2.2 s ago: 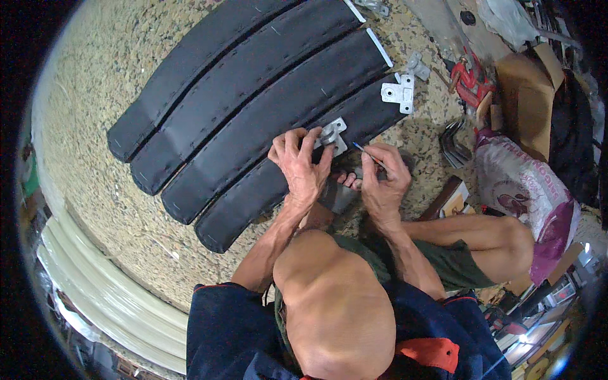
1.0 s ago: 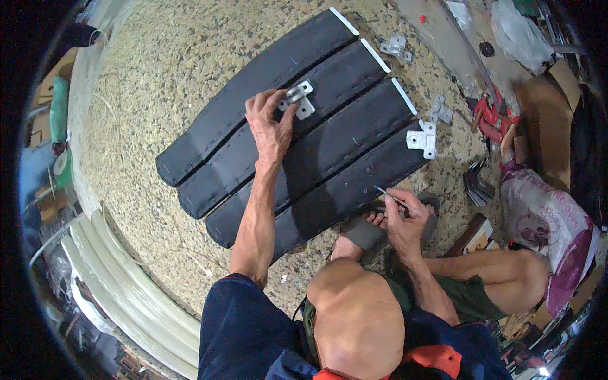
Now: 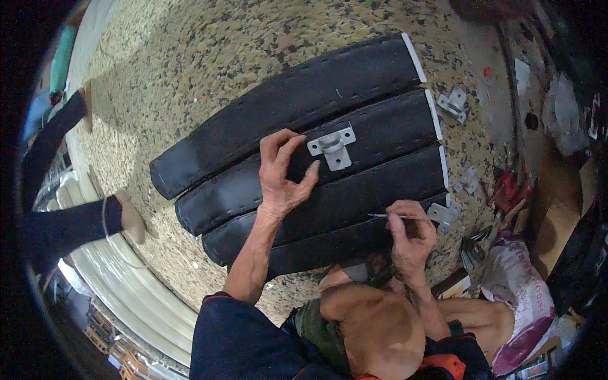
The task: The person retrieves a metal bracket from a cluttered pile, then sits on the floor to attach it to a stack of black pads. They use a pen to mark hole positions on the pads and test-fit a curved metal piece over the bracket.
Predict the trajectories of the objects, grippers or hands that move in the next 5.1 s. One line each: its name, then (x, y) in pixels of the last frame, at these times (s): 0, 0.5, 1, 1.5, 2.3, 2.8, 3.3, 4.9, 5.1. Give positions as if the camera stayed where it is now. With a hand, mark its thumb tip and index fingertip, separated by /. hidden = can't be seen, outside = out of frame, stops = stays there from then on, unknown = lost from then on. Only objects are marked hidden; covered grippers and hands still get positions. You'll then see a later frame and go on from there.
silver T-shaped metal bracket: (333, 146) (334, 148) (337, 146) (337, 146) (337, 146) (339, 145) (360, 119) (340, 147) (340, 146)
thin blue-tipped pen: (396, 217) (399, 178) (382, 161) (391, 152) (387, 160) (376, 153) (395, 112) (366, 146) (355, 143)
left hand: (314, 164)/(303, 138) (316, 162)/(309, 139) (319, 158)/(310, 138) (319, 157)/(309, 139) (319, 158)/(311, 139) (323, 153)/(317, 137) (354, 130)/(344, 117) (325, 152)/(319, 139) (324, 151)/(318, 139)
right hand: (391, 213)/(393, 209) (381, 174)/(384, 164) (369, 156)/(371, 148) (382, 150)/(381, 136) (375, 153)/(373, 140) (370, 151)/(368, 142) (399, 113)/(398, 104) (366, 150)/(365, 142) (361, 148)/(356, 141)

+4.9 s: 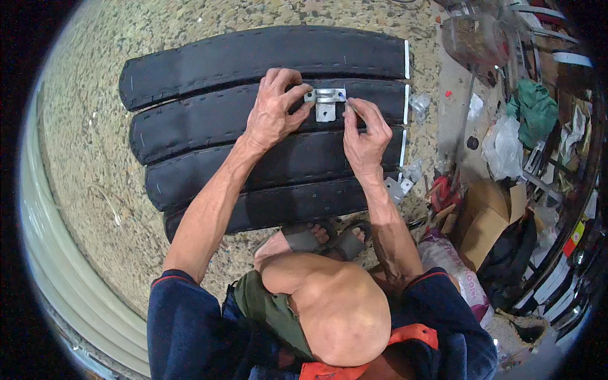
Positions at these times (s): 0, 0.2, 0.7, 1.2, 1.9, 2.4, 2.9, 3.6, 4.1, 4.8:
silver T-shaped metal bracket: (326, 101) (326, 100) (327, 97) (325, 97) (312, 93) (320, 98) (326, 97) (325, 97) (321, 99) (326, 96)
thin blue-tipped pen: (351, 105) (344, 99) (358, 89) (344, 98) (311, 94) (327, 92) (367, 96) (352, 84) (334, 83) (332, 111)
right hand: (349, 109)/(352, 102) (346, 106)/(347, 97) (353, 87)/(351, 84) (340, 98)/(341, 92) (317, 95)/(314, 90) (327, 92)/(327, 88) (356, 94)/(357, 92) (336, 85)/(337, 82) (325, 83)/(326, 80) (334, 118)/(333, 112)

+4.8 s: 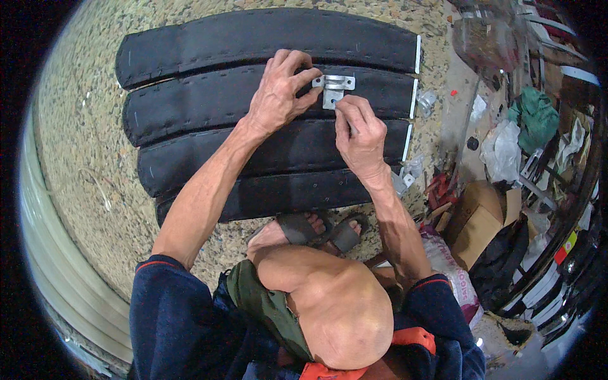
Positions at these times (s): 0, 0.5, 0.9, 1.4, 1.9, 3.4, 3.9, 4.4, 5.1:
silver T-shaped metal bracket: (333, 87) (334, 88) (332, 88) (331, 84) (317, 135) (323, 138) stops
thin blue-tipped pen: (339, 104) (340, 102) (360, 131) (396, 174) (392, 185) (375, 184) (375, 180) (354, 167) (355, 167)
left hand: (315, 89)/(318, 72) (316, 90)/(319, 74) (312, 87)/(316, 74) (321, 91)/(328, 73) (311, 150)/(310, 129) (314, 150)/(327, 133) (300, 156)/(313, 130) (301, 155)/(307, 141) (300, 154)/(306, 143)
right hand: (341, 111)/(341, 104) (343, 105)/(344, 100) (357, 130)/(361, 125) (391, 165)/(389, 158) (387, 177)/(387, 169) (370, 178)/(370, 170) (375, 178)/(373, 167) (348, 164)/(355, 154) (348, 167)/(354, 155)

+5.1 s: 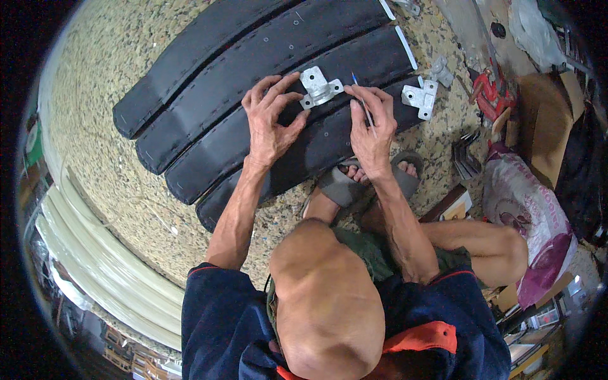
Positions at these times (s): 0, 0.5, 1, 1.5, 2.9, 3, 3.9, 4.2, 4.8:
thin blue-tipped pen: (363, 100) (386, 95) (368, 99) (360, 105) (355, 85) (357, 84) (320, 83) (313, 79) (323, 92)
left hand: (303, 113)/(299, 99) (294, 114)/(293, 94) (312, 112)/(297, 80) (326, 104)/(300, 72) (328, 103)/(297, 69) stops
right hand: (355, 102)/(354, 87) (375, 95)/(377, 81) (365, 99)/(364, 86) (352, 103)/(352, 95) (351, 85)/(346, 80) (354, 85)/(349, 78) (324, 83)/(321, 75) (320, 78)/(315, 70) (328, 92)/(326, 87)

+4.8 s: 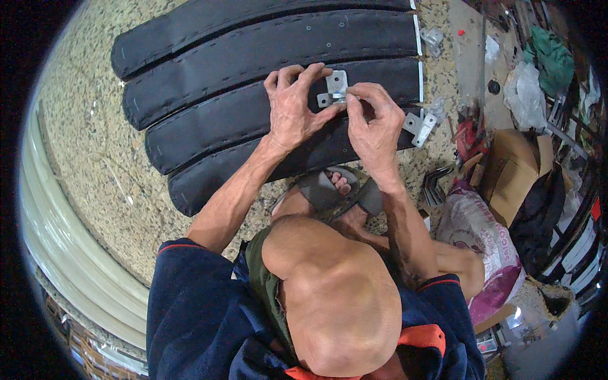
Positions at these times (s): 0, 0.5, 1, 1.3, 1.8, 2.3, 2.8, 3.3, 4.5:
silver T-shaped metal bracket: (336, 91) (336, 88) (335, 84) (337, 91) (337, 92) (323, 100) outside outside outside
thin blue-tipped pen: (345, 96) (333, 103) (324, 105) (342, 101) (349, 82) (333, 73) (408, 87) (389, 81) (395, 92)
left hand: (335, 106)/(323, 64) (334, 107)/(325, 64) (333, 108)/(325, 65) (338, 108)/(323, 65) (337, 108)/(324, 67) (332, 115)/(331, 85) (303, 1)/outside (299, 4)/outside (296, 14)/outside
right hand: (349, 98)/(349, 93) (336, 105)/(334, 100) (331, 107)/(327, 99) (350, 105)/(349, 97) (355, 85)/(355, 80) (344, 73)/(343, 67) (400, 82)/(397, 75) (382, 79)/(379, 74) (388, 94)/(385, 86)

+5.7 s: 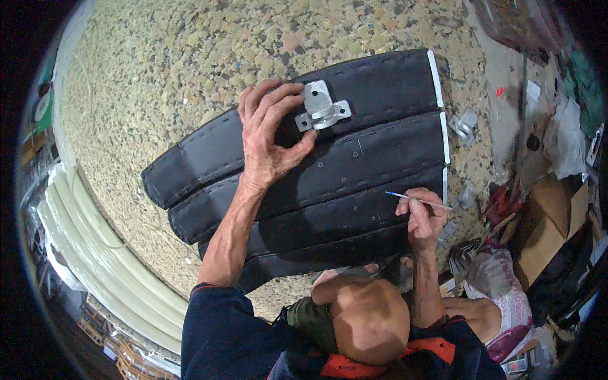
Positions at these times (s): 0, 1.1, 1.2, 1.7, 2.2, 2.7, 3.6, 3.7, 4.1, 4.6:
thin blue-tipped pen: (419, 200) (422, 200) (421, 196) (396, 149) (342, 111) (329, 106) (320, 120) (314, 121) (314, 126) (306, 121)
left hand: (308, 131)/(302, 99) (291, 132)/(291, 93) (298, 130)/(293, 90) (323, 123)/(298, 80) (326, 123)/(294, 75) (323, 123)/(290, 71) (325, 121)/(294, 73) (324, 121)/(294, 73) (320, 120)/(303, 75) (324, 119)/(302, 73)
right hand: (412, 201)/(411, 194) (417, 203)/(415, 194) (417, 200)/(414, 190) (380, 144)/(381, 133) (334, 111)/(332, 101) (325, 104)/(318, 93) (329, 121)/(322, 115) (325, 122)/(319, 115) (319, 131)/(311, 123) (314, 120)/(307, 115)

